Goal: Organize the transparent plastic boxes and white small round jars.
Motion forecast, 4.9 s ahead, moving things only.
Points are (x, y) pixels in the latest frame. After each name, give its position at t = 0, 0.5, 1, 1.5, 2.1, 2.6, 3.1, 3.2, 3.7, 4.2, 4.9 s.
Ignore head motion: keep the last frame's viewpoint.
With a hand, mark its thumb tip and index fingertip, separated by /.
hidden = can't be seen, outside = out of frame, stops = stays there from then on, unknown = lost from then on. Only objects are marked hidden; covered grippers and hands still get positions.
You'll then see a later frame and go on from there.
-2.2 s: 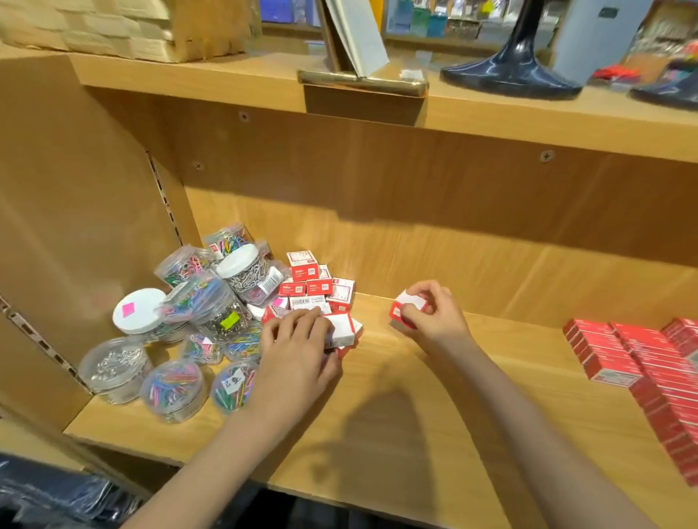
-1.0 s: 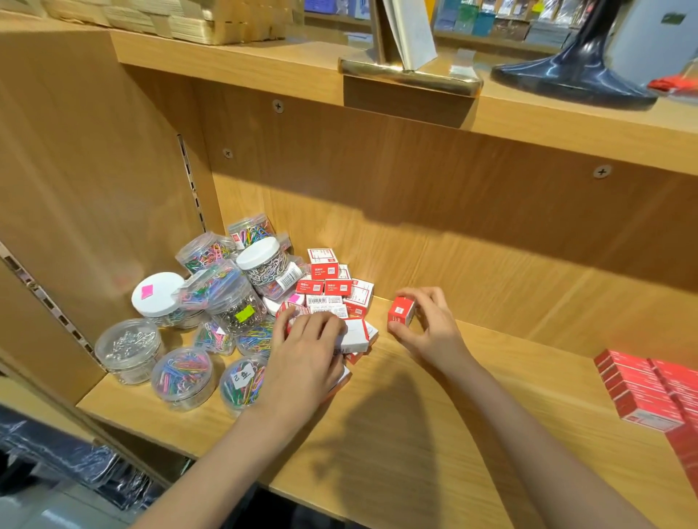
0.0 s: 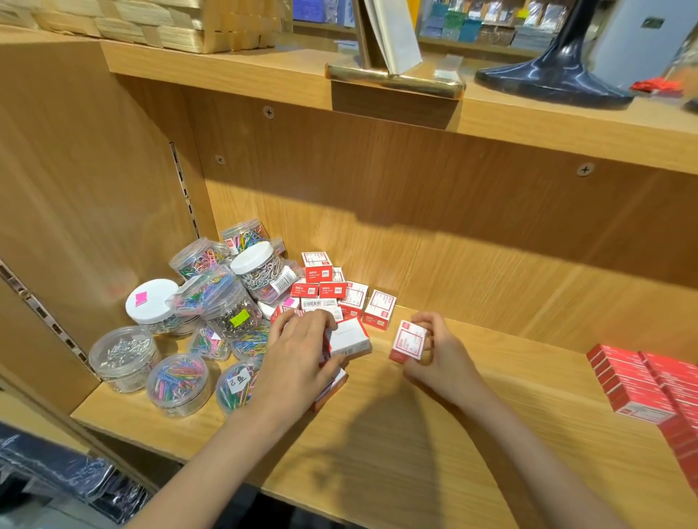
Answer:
small red and white carton: (409, 341) (423, 320) (401, 316) stops
small red and white carton: (349, 338) (372, 347) (362, 357) (401, 335) (394, 349) (398, 316) (405, 303) stops
small red and white carton: hidden hidden hidden (318, 359) (305, 358) (294, 363) (285, 365) (284, 367) (365, 376) stops
small red and white carton: hidden (293, 325) (293, 325) (293, 325) (293, 325) (293, 325) (284, 323) (280, 322) (419, 365) (407, 354) (380, 361)
small red and white carton: hidden hidden hidden hidden hidden hidden hidden hidden (300, 343) (315, 344) (319, 345)
left hand: (343, 356)/(334, 332) (368, 357)/(357, 340) (352, 367)/(344, 336) (331, 368)/(322, 340) (326, 374)/(312, 326) (311, 378)/(291, 311) (298, 374)/(279, 319) (299, 374)/(284, 318) (358, 373)/(371, 343) (316, 383)/(318, 368) (320, 342)/(323, 338)
right hand: (395, 359)/(408, 322) (423, 336)/(425, 321) (369, 367)/(368, 334) (381, 340)/(395, 308) (384, 369)/(390, 329) (374, 321)/(378, 307) (286, 330)/(313, 326) (296, 322)/(319, 318) (408, 373)/(428, 353) (403, 377)/(390, 329) (364, 390)/(361, 335)

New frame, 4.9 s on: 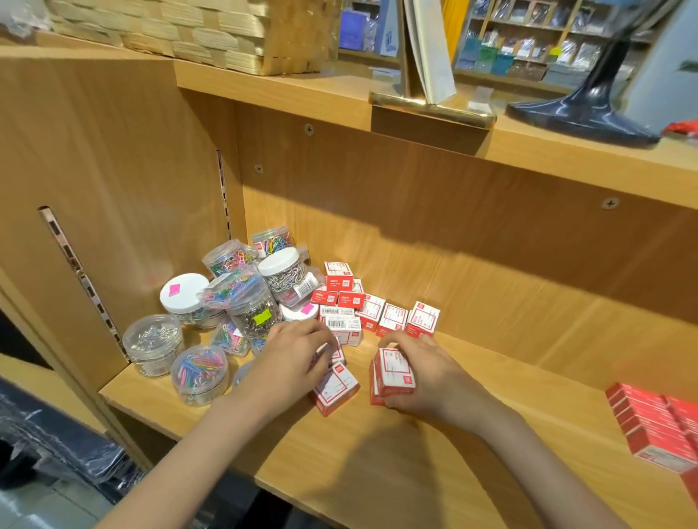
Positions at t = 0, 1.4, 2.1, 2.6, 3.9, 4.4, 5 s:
small red and white carton: (392, 320) (408, 339) (439, 345) hidden hidden hidden hidden
small red and white carton: (418, 332) (437, 342) hidden hidden hidden hidden (458, 349)
small red and white carton: (422, 319) (439, 325) (476, 336) stops
small red and white carton: (376, 388) (376, 388) (433, 380) (421, 314) stops
small red and white carton: (394, 371) (413, 315) (446, 323) stops
small red and white carton: (370, 311) (386, 312) (410, 333) stops
small red and white carton: (335, 388) (335, 388) (335, 388) (338, 387) (419, 375) (419, 383) hidden
small red and white carton: (334, 351) (314, 351) (327, 353) (338, 354) (451, 345) (422, 338) (422, 338)
left hand: (336, 348)/(338, 345) (395, 345)/(400, 311) (348, 357)/(333, 342) (341, 413)/(341, 339) (414, 382)/(422, 346) (327, 363)/(333, 325) (315, 349)/(331, 337)
right hand: (374, 400)/(376, 345) (428, 347)/(434, 309) (412, 397)/(413, 367) (408, 328)/(414, 318) (421, 352)/(444, 351) (343, 290)/(354, 251) (312, 299)/(322, 266)

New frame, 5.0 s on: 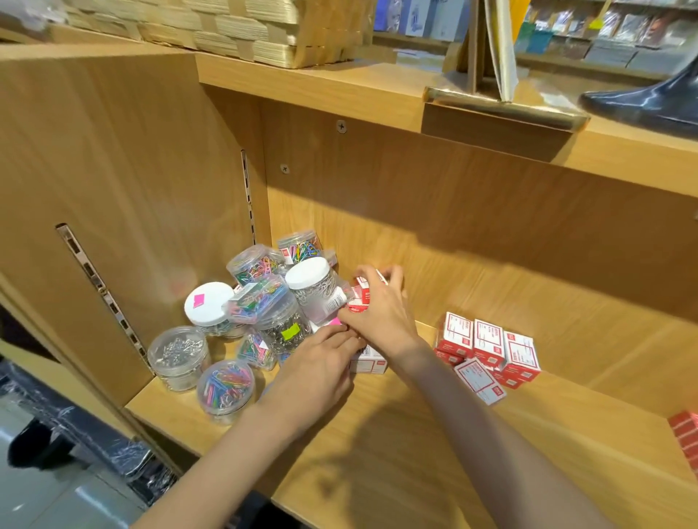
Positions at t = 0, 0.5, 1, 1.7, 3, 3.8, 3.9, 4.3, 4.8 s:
bunch of red and white cartons: (362, 292) (417, 392) (424, 414) (425, 426) stops
pair of cartons with barcodes: (370, 359) (374, 350) (382, 373) (380, 394) stops
white-lidded jar of metal clips: (311, 282) (311, 282) (311, 282) (311, 282) (390, 331) (380, 321) stops
clear plastic box of colored clips: (329, 302) (329, 302) (329, 302) (329, 302) (329, 302) (323, 312) (322, 313) (365, 345) (375, 351)
clear plastic box of colored clips: (258, 300) (258, 300) (258, 300) (258, 300) (276, 286) stops
left hand: (346, 367)/(361, 351) (364, 373)/(359, 342) (391, 391)/(380, 359) (331, 343)/(330, 329) (293, 325)/(295, 299) (289, 328)/(294, 300) stops
right hand: (341, 310)/(352, 274) (412, 427)/(404, 365) (430, 461)/(410, 396) (393, 318)/(350, 296) (385, 337)/(399, 313) (308, 322)/(322, 298) (307, 321)/(323, 297) (351, 347)/(376, 332) (332, 346)/(339, 320)

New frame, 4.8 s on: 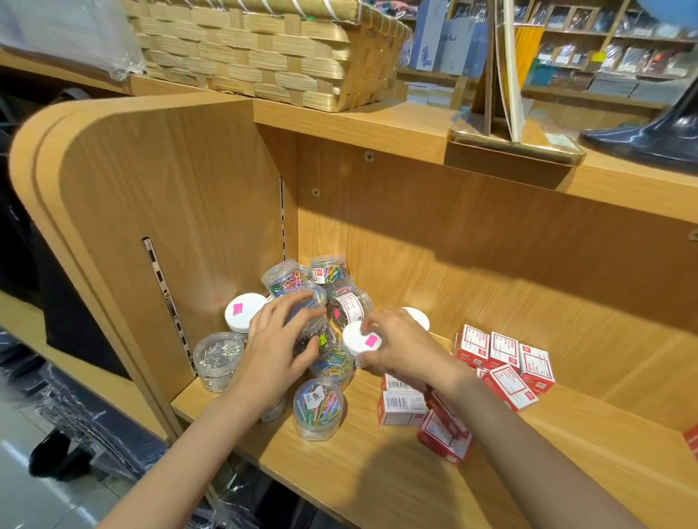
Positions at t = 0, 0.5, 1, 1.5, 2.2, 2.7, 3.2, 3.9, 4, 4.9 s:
white-lidded jar with pink sticker: (363, 340) (419, 311) stops
small clear jar of metal pins: (349, 308) (349, 308) (357, 320) (367, 322) hidden hidden hidden (373, 319) stops
clear jar with yellow sticker: (317, 335) (317, 336) (313, 337) (311, 339) (329, 314) (362, 322) (349, 339) (508, 366) (530, 400) hidden
clear plastic box of colored clips: (310, 298) (312, 301) (306, 305) (303, 308) (289, 322) (289, 324) (285, 327) (285, 327) (285, 327) (291, 325)
white-lidded jar with pink sticker: (245, 313) (245, 313) (245, 313) (245, 313) (260, 313) (252, 326) (243, 338) stops
left hand: (318, 336)/(323, 312) (319, 336)/(324, 313) (317, 338)/(323, 312) (316, 344)/(316, 304) (270, 340)/(275, 318) (277, 340)/(278, 325) (290, 380)/(291, 354) (384, 386)/(391, 355) (406, 397)/(411, 367) (286, 360)/(290, 341)
right hand: (358, 353)/(363, 329) (410, 322)/(419, 303) (346, 321)/(364, 297) (357, 321)/(347, 288) (314, 328)/(315, 273) (349, 328)/(363, 291) (338, 361)/(345, 331) (490, 377)/(512, 349) (519, 415)/(537, 381) (359, 380)/(355, 352)

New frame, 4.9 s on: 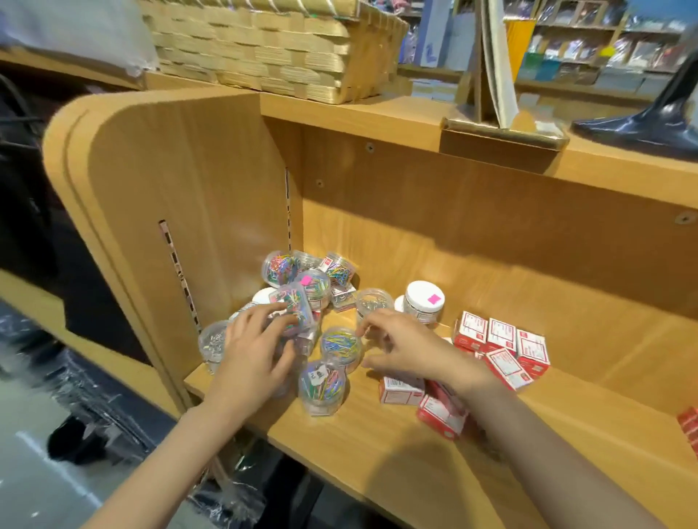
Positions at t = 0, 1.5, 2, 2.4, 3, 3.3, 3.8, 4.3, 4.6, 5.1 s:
clear plastic box of colored clips: (294, 308) (289, 309) (414, 294) (417, 322) hidden hidden hidden hidden hidden hidden
round tub of colored clips with white label: (322, 387) (322, 387) (322, 387) (362, 342) (358, 339) (358, 339) (356, 324) stops
round tub of colored clips with red label: (336, 268) (336, 268) (336, 268) (336, 268) (336, 268) (336, 268) (336, 268) (333, 269) (354, 250) (362, 304)
left hand: (290, 339)/(294, 322) (273, 341)/(270, 314) (342, 321)/(341, 301) (371, 360)/(370, 318) (273, 329)/(271, 314) (257, 345)/(251, 327) (283, 327)/(282, 312) (284, 299)/(285, 280) (284, 300)/(286, 282) (338, 331)/(344, 302)
right hand: (359, 360)/(356, 334) (289, 330)/(278, 291) (401, 308)/(412, 270) (398, 318)/(430, 311) (311, 307)/(314, 288) (299, 311)/(305, 289) (351, 342)/(336, 296) (329, 284)/(333, 256) (356, 260)/(356, 238) (357, 330)/(356, 297)

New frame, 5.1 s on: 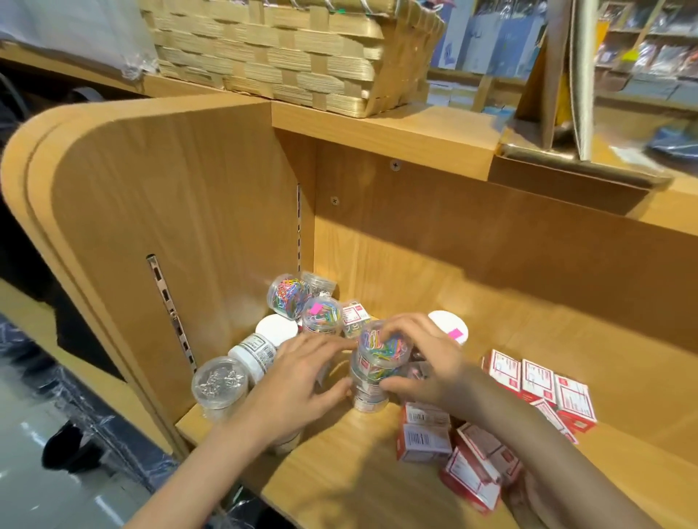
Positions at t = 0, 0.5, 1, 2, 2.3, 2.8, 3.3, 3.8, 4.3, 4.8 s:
clear square box with red label: (353, 319) (354, 319) (389, 284) (477, 392) stops
small clear jar of silver clips: (317, 286) (317, 286) (317, 286) (317, 286) (314, 283) (333, 275) (362, 317) stops
round tub of colored clips with pink sticker: (322, 316) (322, 316) (322, 316) (322, 316) (322, 316) (322, 316) (322, 316) (324, 324) (354, 280) (386, 294)
round tub of colored clips: (287, 294) (289, 288) (287, 287) (291, 292) (285, 289) (296, 296) (302, 296) (297, 296) (302, 299) (333, 297)
left hand: (354, 378)/(361, 342) (324, 333)/(319, 311) (320, 319)/(320, 314) (299, 325)/(295, 290) (289, 320)/(297, 290) (283, 326)/(299, 302) (285, 329)/(298, 297) (282, 330)/(298, 297) (295, 319)/(299, 297) (339, 310)/(325, 282)
right hand: (376, 380)/(376, 342) (351, 335)/(337, 303) (376, 306)/(380, 264) (366, 298)/(368, 279) (319, 288)/(304, 265) (345, 286)/(312, 283) (381, 306)/(334, 293) (320, 342)/(314, 307) (348, 295)/(354, 264) (380, 311)/(389, 279)

